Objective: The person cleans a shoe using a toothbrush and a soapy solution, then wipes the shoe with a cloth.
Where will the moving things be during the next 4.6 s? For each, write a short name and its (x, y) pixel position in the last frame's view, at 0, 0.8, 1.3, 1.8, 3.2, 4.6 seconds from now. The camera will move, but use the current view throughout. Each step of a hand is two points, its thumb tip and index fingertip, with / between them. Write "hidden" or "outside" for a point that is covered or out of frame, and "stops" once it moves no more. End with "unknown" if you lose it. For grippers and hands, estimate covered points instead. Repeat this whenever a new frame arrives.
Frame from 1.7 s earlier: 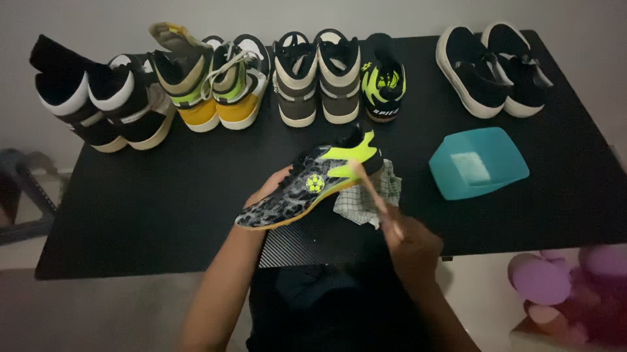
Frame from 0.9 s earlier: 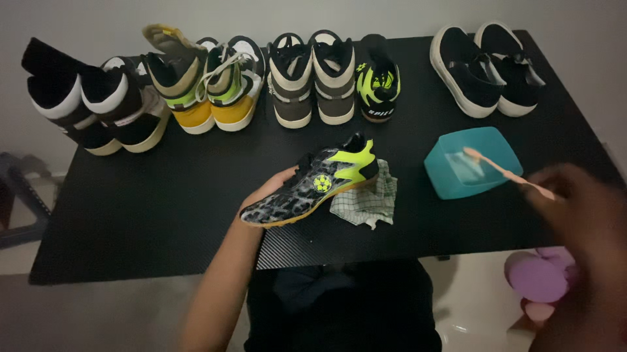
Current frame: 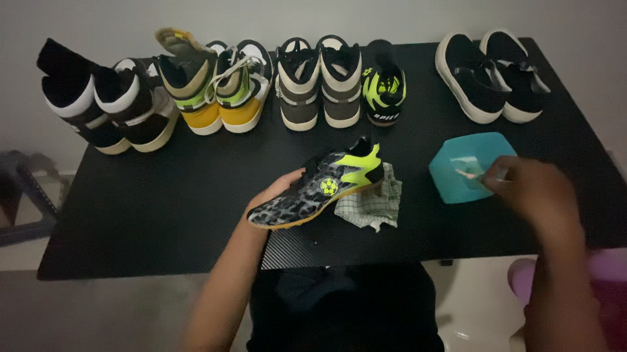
black and neon yellow soccer shoe: (319, 188) (319, 188) (319, 187) (317, 188) (299, 186) (304, 187)
peach toothbrush: (482, 177) (485, 176) (492, 171) (499, 183) (370, 200) (387, 190)
left hand: (310, 171)/(326, 179) (311, 181)/(326, 175) (311, 169)/(329, 175) (310, 173)/(328, 174) (276, 231)/(291, 205) (282, 163)/(302, 169)
right hand: (487, 177)/(487, 181) (489, 178)/(486, 181) (499, 169)/(509, 177) (501, 182)/(506, 187) (383, 220)/(384, 205) (397, 209)/(396, 198)

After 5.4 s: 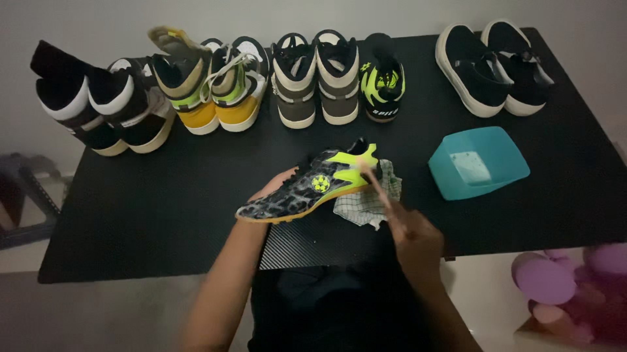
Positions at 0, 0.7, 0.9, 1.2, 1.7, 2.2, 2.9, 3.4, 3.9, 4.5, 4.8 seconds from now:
black and neon yellow soccer shoe: (312, 186) (314, 180) (317, 180) (316, 180) (315, 180) (313, 167) (309, 166) (309, 172) stops
peach toothbrush: (383, 197) (386, 192) (387, 189) (390, 188) (389, 189) (389, 185) (384, 190) (385, 191) (372, 199) (363, 193) (357, 189)
left hand: (299, 164)/(319, 171) (298, 169)/(311, 184) (297, 184)/(305, 178) (285, 178)/(301, 180) (273, 181)/(297, 183) (231, 202)/(289, 164) (235, 186)/(295, 167) (238, 183)/(282, 171) (239, 190)/(284, 159) stops
right hand: (390, 215)/(393, 206) (393, 210)/(395, 197) (394, 207)/(396, 196) (397, 205)/(398, 193) (393, 207)/(394, 196) (394, 202)/(395, 190) (385, 205)/(387, 192) (387, 207)/(389, 196) (377, 218)/(378, 204) (370, 208)/(371, 194) (370, 210)/(369, 198)

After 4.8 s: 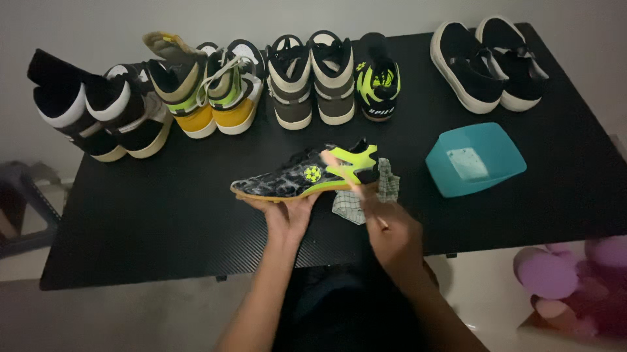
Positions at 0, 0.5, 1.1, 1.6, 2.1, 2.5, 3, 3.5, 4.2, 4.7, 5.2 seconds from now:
peach toothbrush: (355, 189) (358, 183) (360, 189) (364, 201) (366, 199) (360, 200) (358, 184) (358, 181) (366, 187) (364, 198) (362, 186)
right hand: (368, 209)/(366, 197) (371, 203)/(369, 189) (375, 207)/(372, 194) (377, 223)/(375, 208) (381, 222)/(378, 211) (371, 224)/(369, 210) (373, 208)/(369, 203) (369, 203)/(368, 190) (378, 212)/(382, 208) (381, 224)/(379, 226) (375, 204)/(374, 207)

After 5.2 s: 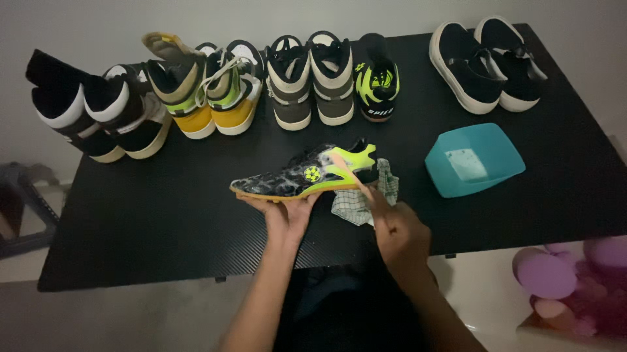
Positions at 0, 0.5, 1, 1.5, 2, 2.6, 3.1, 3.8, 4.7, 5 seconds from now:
peach toothbrush: (362, 187) (343, 199) (363, 204) (372, 200) (386, 192) (363, 189) (376, 191) (384, 191) (373, 187) (358, 184)
right hand: (375, 205)/(374, 207) (357, 215)/(359, 215) (378, 224)/(376, 209) (388, 223)/(390, 221) (393, 209)/(391, 197) (373, 201)/(369, 193) (385, 206)/(383, 194) (391, 212)/(395, 206) (377, 200)/(379, 193) (367, 197)/(365, 185)

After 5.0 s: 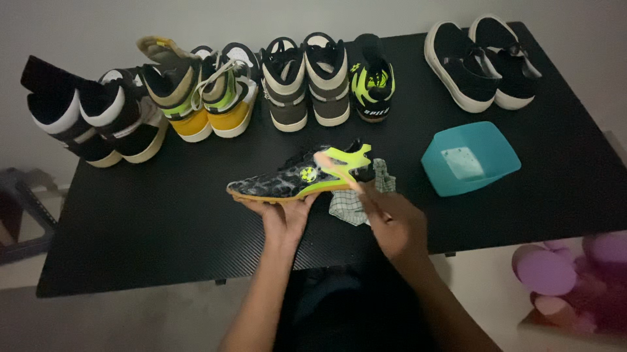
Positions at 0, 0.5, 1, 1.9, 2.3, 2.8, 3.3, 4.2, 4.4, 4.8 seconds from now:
black and neon yellow soccer shoe: (302, 175) (301, 176) (301, 174) (301, 173) (301, 174) (301, 174) (301, 174) (300, 174) (299, 173) (290, 169)
peach toothbrush: (354, 185) (370, 187) (382, 193) (381, 190) (384, 179) (389, 179) (383, 191) (382, 196) (379, 196) (371, 194)
right hand: (362, 198)/(361, 186) (381, 202)/(374, 185) (391, 208)/(396, 209) (389, 206)/(387, 192) (398, 199)/(396, 183) (396, 203)/(397, 191) (389, 205)/(390, 192) (388, 211)/(390, 200) (390, 214)/(388, 203) (377, 216)/(378, 206)

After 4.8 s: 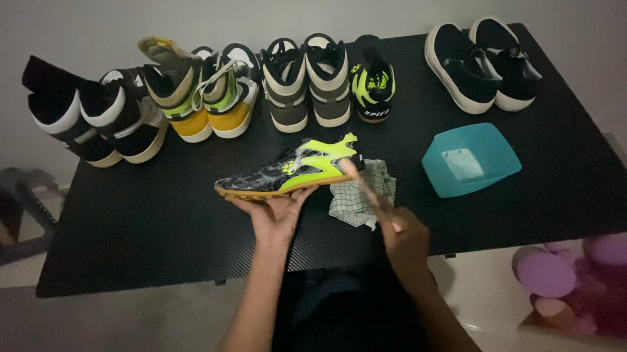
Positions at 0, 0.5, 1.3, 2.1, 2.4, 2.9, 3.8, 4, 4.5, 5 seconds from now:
peach toothbrush: (371, 195) (365, 194) (353, 196) (356, 190) (351, 188) (355, 190) (363, 194) (369, 193) (379, 194) (371, 195)
right hand: (377, 217)/(378, 207) (371, 209)/(371, 200) (361, 209)/(360, 196) (360, 202)/(362, 192) (359, 204)/(359, 191) (363, 206)/(363, 193) (367, 209)/(368, 198) (377, 208)/(376, 196) (390, 212)/(386, 196) (380, 214)/(379, 202)

